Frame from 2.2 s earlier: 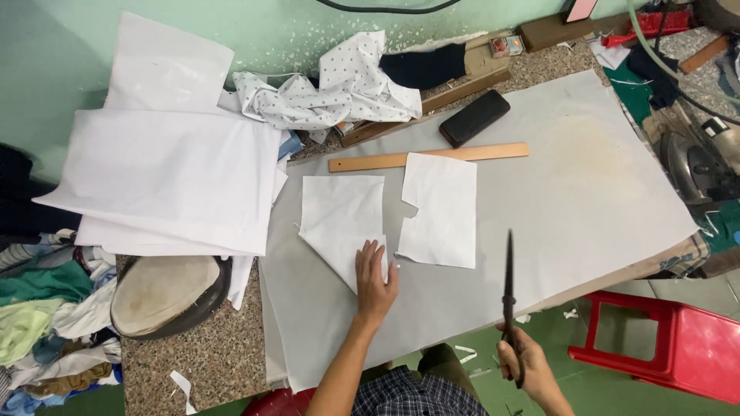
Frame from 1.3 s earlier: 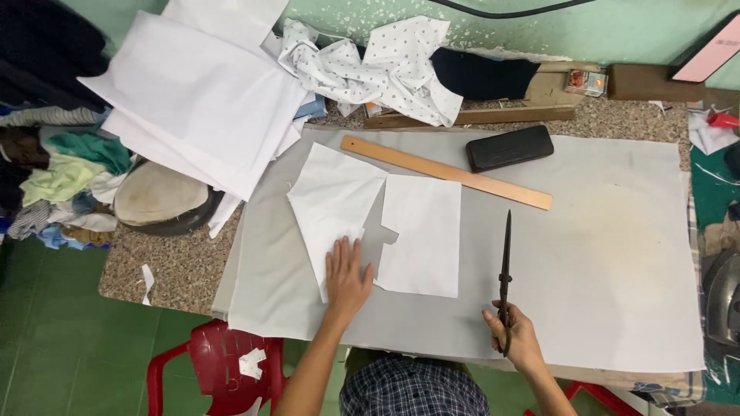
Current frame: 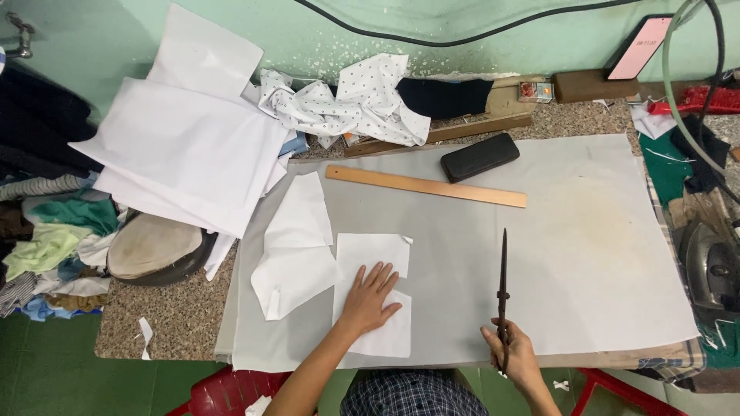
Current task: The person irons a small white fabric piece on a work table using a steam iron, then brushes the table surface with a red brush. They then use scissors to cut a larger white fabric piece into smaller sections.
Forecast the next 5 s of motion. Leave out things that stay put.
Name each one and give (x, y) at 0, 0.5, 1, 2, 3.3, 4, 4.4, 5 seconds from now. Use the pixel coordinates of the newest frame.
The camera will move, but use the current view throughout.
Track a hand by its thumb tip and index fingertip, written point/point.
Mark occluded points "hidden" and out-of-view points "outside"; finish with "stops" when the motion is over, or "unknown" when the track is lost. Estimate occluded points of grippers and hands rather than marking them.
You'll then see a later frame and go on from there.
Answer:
large dark tailor's scissors: (503, 297) (473, 296) (465, 316) (395, 387) (439, 395) (476, 275) (482, 281) (498, 312)
notched rectangular white fabric piece: (372, 291) (389, 261) (380, 263) (380, 263) (380, 263) (398, 245) (395, 251) (395, 251)
left hand: (400, 298)/(397, 269) (408, 273)/(400, 248) (373, 301)/(372, 273) (372, 304)/(368, 271) (372, 304)/(368, 271) (371, 263)/(351, 243) (443, 315)/(409, 306) (437, 318)/(401, 307)
right hand: (485, 328)/(489, 322) (467, 326)/(471, 331) (443, 344)/(449, 348) outside/(372, 413) (409, 411)/(415, 402) (477, 317)/(475, 308) (505, 315)/(497, 308) (533, 341)/(527, 334)

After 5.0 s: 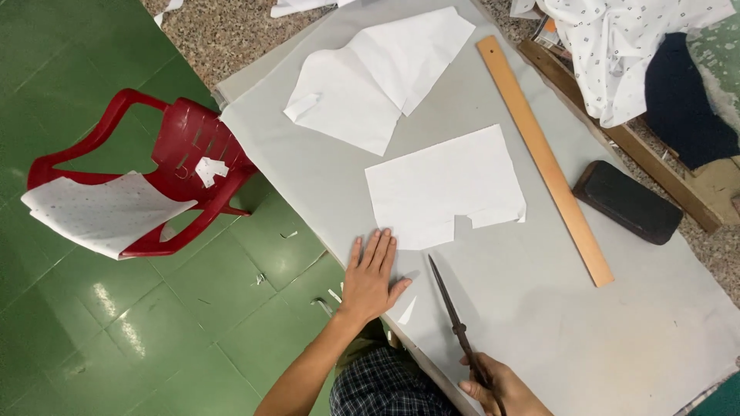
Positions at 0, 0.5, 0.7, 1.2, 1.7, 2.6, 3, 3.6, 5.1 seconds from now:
large dark tailor's scissors: (459, 329) (442, 317) (436, 313) (432, 308) (432, 306) (425, 285) (422, 282) (470, 306) (482, 234)
notched rectangular white fabric piece: (445, 187) (445, 187) (445, 187) (445, 187) (445, 187) (445, 187) (445, 187) (445, 187) (454, 225)
left hand: (411, 278)/(395, 237) (407, 278)/(385, 238) (408, 278)/(385, 238) (407, 277)/(385, 238) (408, 275)/(385, 237) (406, 273)/(386, 237) (406, 273)/(386, 237) (406, 266)/(395, 240) (422, 247)/(418, 209)
right hand: (460, 380)/(458, 367) (447, 366)/(441, 361) (438, 358)/(436, 352) (434, 351)/(432, 349) (434, 347)/(431, 346) (424, 325)/(423, 324) (421, 321)/(422, 321) (474, 355)/(464, 349) (484, 266)/(506, 236)

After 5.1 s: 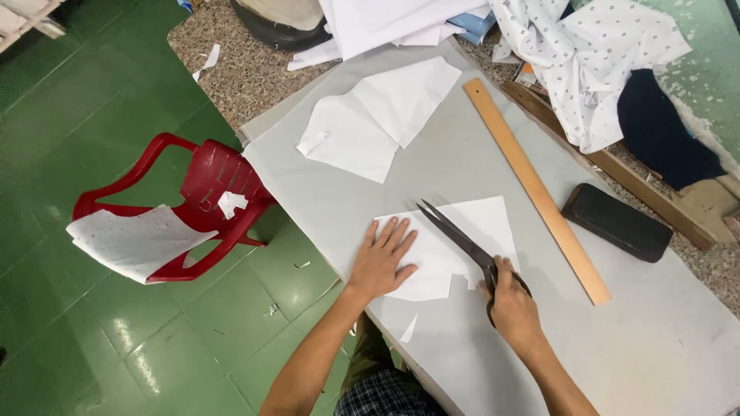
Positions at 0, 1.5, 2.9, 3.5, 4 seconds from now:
large dark tailor's scissors: (476, 253) (438, 252) (426, 232) (426, 232) (428, 296)
left hand: (418, 266)/(415, 231) (392, 241)/(393, 233) (384, 271)/(389, 244) (394, 270)/(393, 230) (395, 271)/(394, 231)
right hand: (480, 284)/(499, 255) (424, 284)/(449, 275) (393, 254)/(425, 255) (394, 252)/(425, 256) (417, 338)/(411, 329)

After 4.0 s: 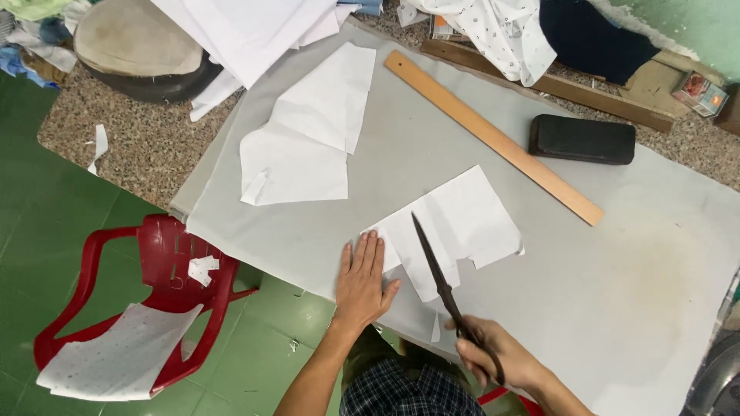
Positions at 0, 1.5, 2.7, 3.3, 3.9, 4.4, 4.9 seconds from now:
large dark tailor's scissors: (444, 291) (422, 307) (416, 290) (430, 286) (429, 253) (416, 244) (409, 314)
small white fabric rectangle: hidden hidden (378, 247) (376, 247) (342, 242) (347, 266) (337, 239)
left hand: (401, 279)/(381, 239) (406, 281)/(382, 238) (404, 279)/(381, 237) (386, 254)/(373, 228) (349, 242)/(345, 226) (348, 254)/(349, 249) (338, 233)/(323, 217)
right hand: (453, 340)/(441, 329) (428, 347)/(423, 351) (421, 328)/(419, 327) (431, 332)/(427, 325) (368, 289)/(396, 275) (362, 285)/(390, 271) (407, 359)/(420, 342)

